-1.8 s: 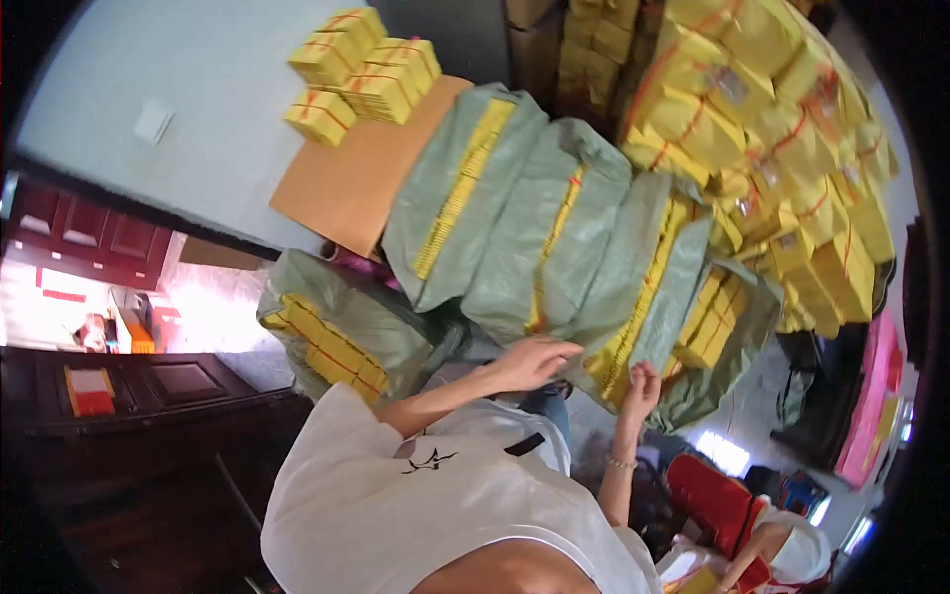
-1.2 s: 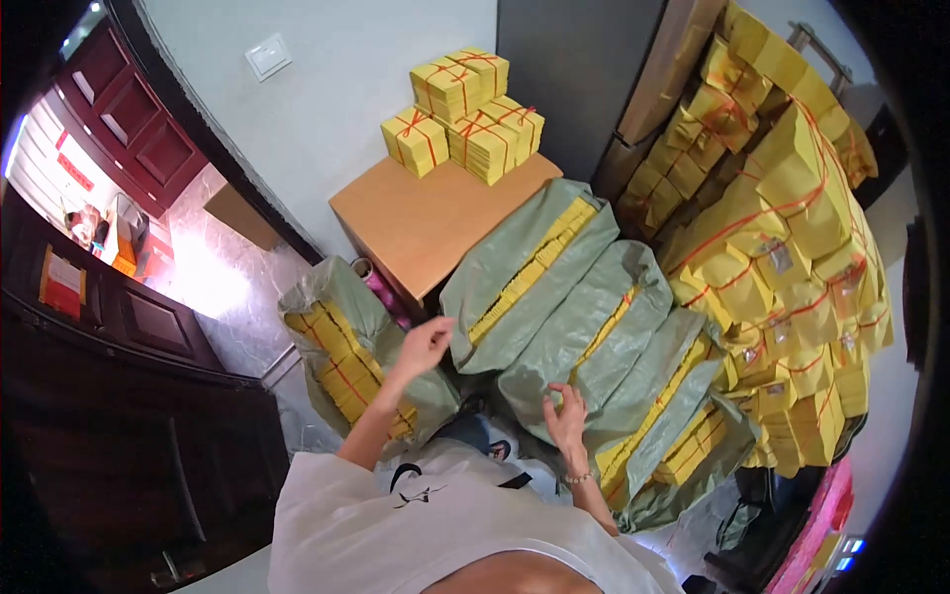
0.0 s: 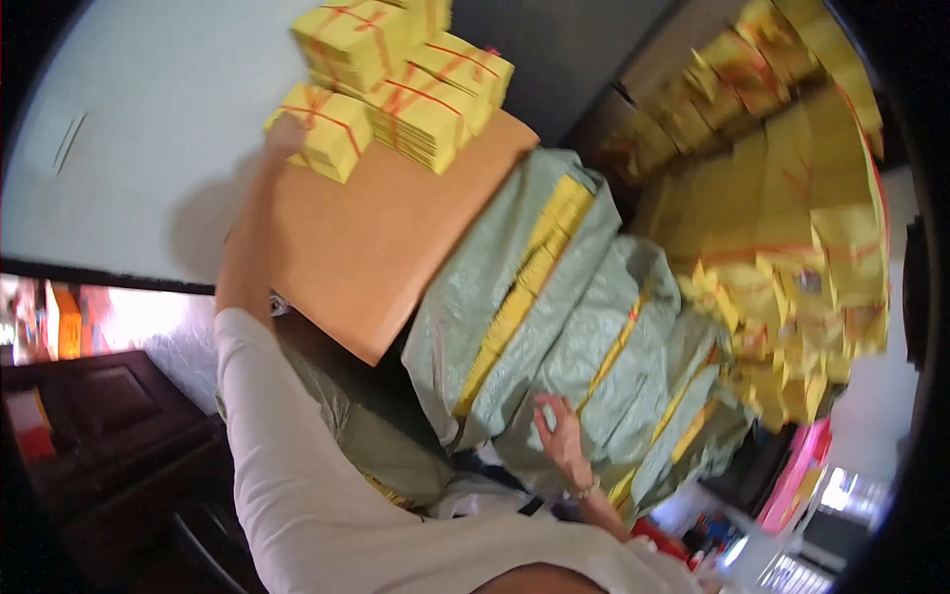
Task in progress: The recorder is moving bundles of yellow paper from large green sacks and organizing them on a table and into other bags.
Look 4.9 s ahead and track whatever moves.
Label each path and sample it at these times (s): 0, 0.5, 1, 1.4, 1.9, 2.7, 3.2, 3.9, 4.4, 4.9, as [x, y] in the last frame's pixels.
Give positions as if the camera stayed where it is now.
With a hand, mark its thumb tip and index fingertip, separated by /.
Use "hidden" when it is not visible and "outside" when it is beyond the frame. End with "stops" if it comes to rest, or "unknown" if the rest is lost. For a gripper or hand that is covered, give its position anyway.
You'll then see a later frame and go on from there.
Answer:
yellow paper bundle with red ribbon: [322, 129] [395, 235] [639, 404] [649, 414] [658, 436] stops
yellow paper bundle with red ribbon: [350, 40] hidden hidden hidden hidden [353, 40] [347, 43] [573, 336] [724, 359] [698, 376]
left hand: [300, 125]/[293, 131] [367, 224]/[365, 229] [645, 413]/[641, 411] [658, 451]/[658, 447] [530, 236]/[528, 220] [328, 22]/[310, 24] [332, 22]/[315, 31] [571, 262]/[557, 265] [729, 340]/[718, 336] [673, 309]/[666, 304]
right hand: [539, 413]/[540, 400] [534, 419]/[547, 395] [660, 449]/[649, 431] [660, 440]/[650, 431] [671, 441]/[682, 431] [602, 422]/[604, 413] [595, 426]/[595, 417] [619, 450]/[621, 439] [636, 486]/[639, 477] [645, 462]/[645, 455]

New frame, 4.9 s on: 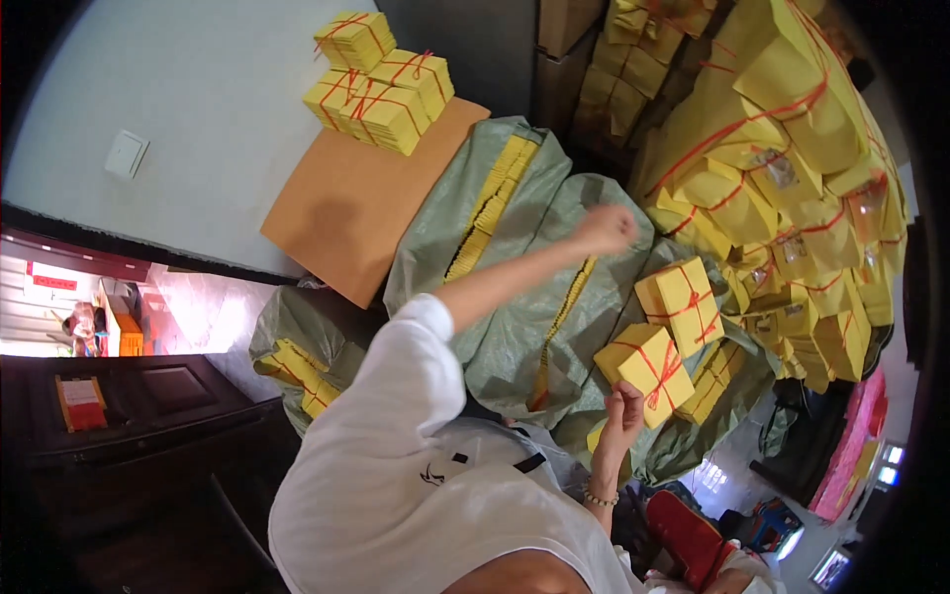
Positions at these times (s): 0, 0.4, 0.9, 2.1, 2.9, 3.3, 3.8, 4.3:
yellow paper bundle with red ribbon: [386, 116] [390, 116] [389, 123] [569, 390] [612, 422] [621, 423] stops
left hand: [629, 230]/[624, 228] [389, 111]/[378, 108] [372, 113]/[363, 113] [565, 377]/[557, 377] [613, 432]/[616, 421] [588, 364]/[592, 357] [372, 174]/[368, 169] [335, 100]/[325, 98]
right hand: [618, 394]/[618, 386] [579, 363]/[579, 358] [577, 363]/[575, 360] [631, 395]/[683, 364] [645, 399]/[685, 355] [669, 368]/[688, 346] [484, 307]/[499, 273] [487, 318]/[499, 282]

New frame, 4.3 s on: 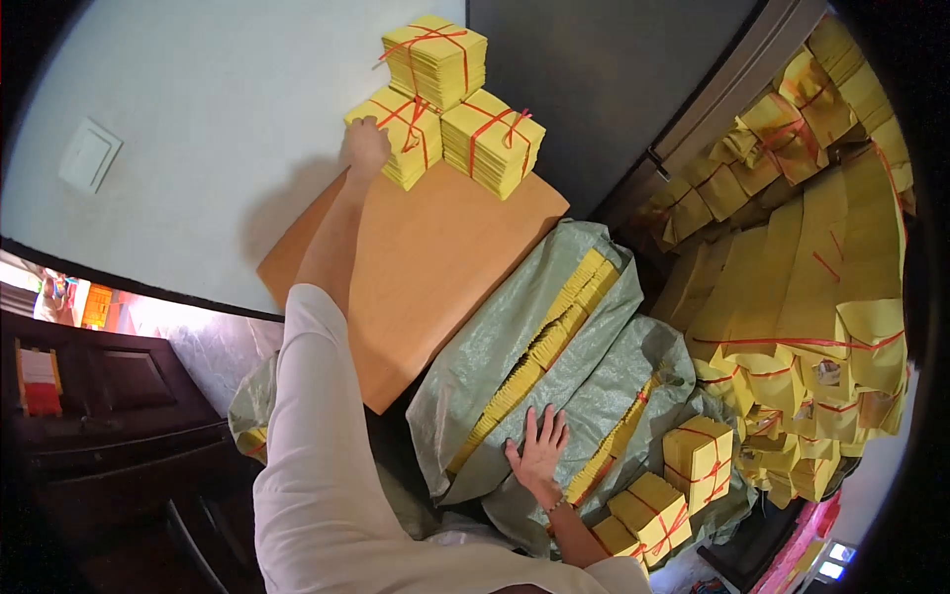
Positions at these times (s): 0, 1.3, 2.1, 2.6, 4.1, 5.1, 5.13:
yellow paper bundle with red ribbon: [396, 135] [551, 394] [634, 460] stops
yellow paper bundle with red ribbon: [435, 59] [435, 59] [435, 59] [435, 59] [445, 69] [560, 491] [562, 489]
left hand: [385, 130]/[373, 123] [550, 368]/[546, 370] [628, 465]/[630, 458] [432, 145]/[434, 141] [431, 48]/[411, 64] [552, 478]/[542, 475] [553, 481]/[543, 478]
right hand: [512, 442]/[534, 410] [596, 469]/[600, 443] [648, 497]/[684, 487] [514, 410]/[542, 383] [510, 413]/[536, 383] [619, 526]/[633, 514] [619, 524]/[632, 513]

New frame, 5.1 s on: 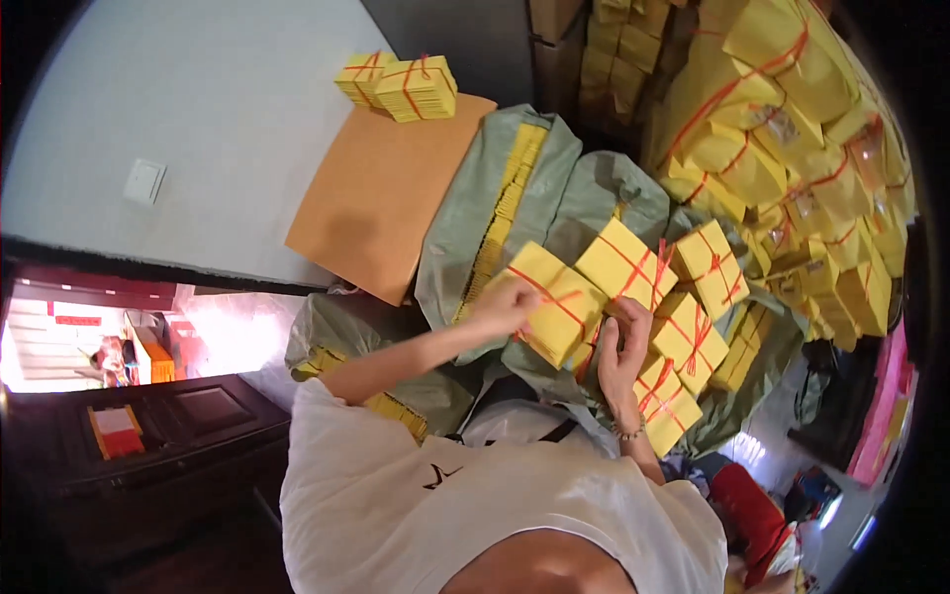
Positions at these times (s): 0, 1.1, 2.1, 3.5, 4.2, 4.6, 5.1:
yellow paper bundle with red ribbon: [546, 303] [562, 326] stops
yellow paper bundle with red ribbon: [417, 89] [423, 90] [514, 215] [518, 236] [523, 222] stops
yellow paper bundle with red ribbon: [364, 80] [364, 80] [364, 80] [371, 83] [506, 150] [749, 393] [757, 433]
left hand: [537, 299]/[531, 303] [417, 82]/[406, 88] [507, 218]/[504, 222] [359, 82]/[358, 83] [439, 92]/[435, 103] [726, 313]/[710, 316] [769, 427]/[764, 417]
right hand: [614, 322]/[620, 304] [510, 272]/[505, 255] [565, 257]/[567, 237] [526, 286]/[534, 233] [579, 294]/[624, 258] [743, 414]/[725, 377] [769, 454]/[751, 431]

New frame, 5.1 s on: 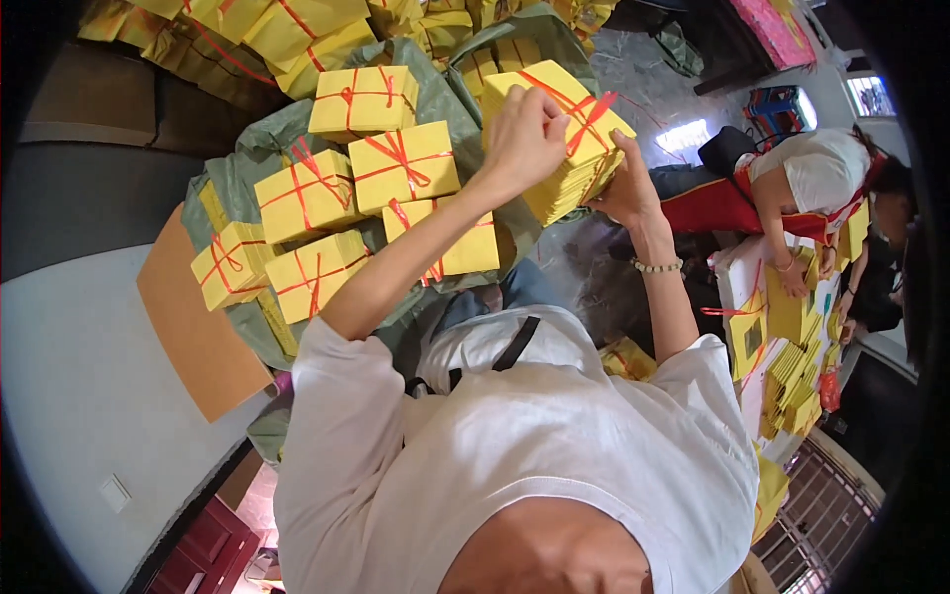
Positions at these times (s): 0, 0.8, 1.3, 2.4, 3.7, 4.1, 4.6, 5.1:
yellow paper bundle with red ribbon: [557, 140] [574, 160] [543, 177] [539, 215] [542, 201] [542, 201] [537, 223] [543, 210]
green woven sack: [520, 59] [535, 129] [534, 137] [536, 143] [537, 155] [541, 151] [537, 149] [543, 130]
left hand: [565, 118]/[549, 118] [569, 222]/[562, 206] [558, 247]/[556, 249] [561, 252]/[563, 249] [556, 261]/[562, 267] [565, 252]/[573, 252] [563, 256]/[567, 257] [566, 248]/[567, 257]
right hand: [618, 133]/[586, 137] [601, 150]/[597, 160] [550, 159]/[550, 179] [545, 204]/[561, 226] [601, 209]/[603, 208] [578, 166]/[583, 150] [522, 202]/[534, 197] [544, 184]/[549, 178]

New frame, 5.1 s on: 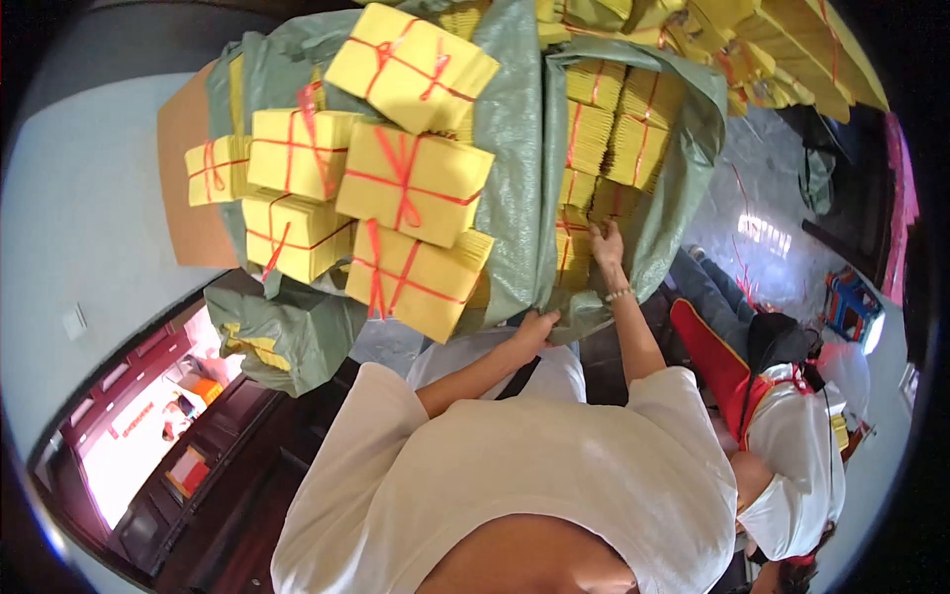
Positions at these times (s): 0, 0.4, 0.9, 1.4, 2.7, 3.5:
yellow paper bundle with red ribbon: [416, 278] [416, 278] [425, 270] [428, 323] [628, 232] [623, 233]
green woven sack: [626, 178] [611, 195] [611, 195] [611, 195] [619, 182] [616, 183]
left hand: [559, 311]/[557, 313] [470, 325]/[476, 314] [386, 262]/[378, 242] [387, 349]/[366, 309] [593, 333]/[588, 299] [635, 242]/[617, 208]
right hand: [591, 224]/[602, 219] [557, 227]/[547, 222] [503, 239]/[497, 239] [525, 313]/[508, 265] [643, 247]/[668, 256] [618, 235]/[651, 281]

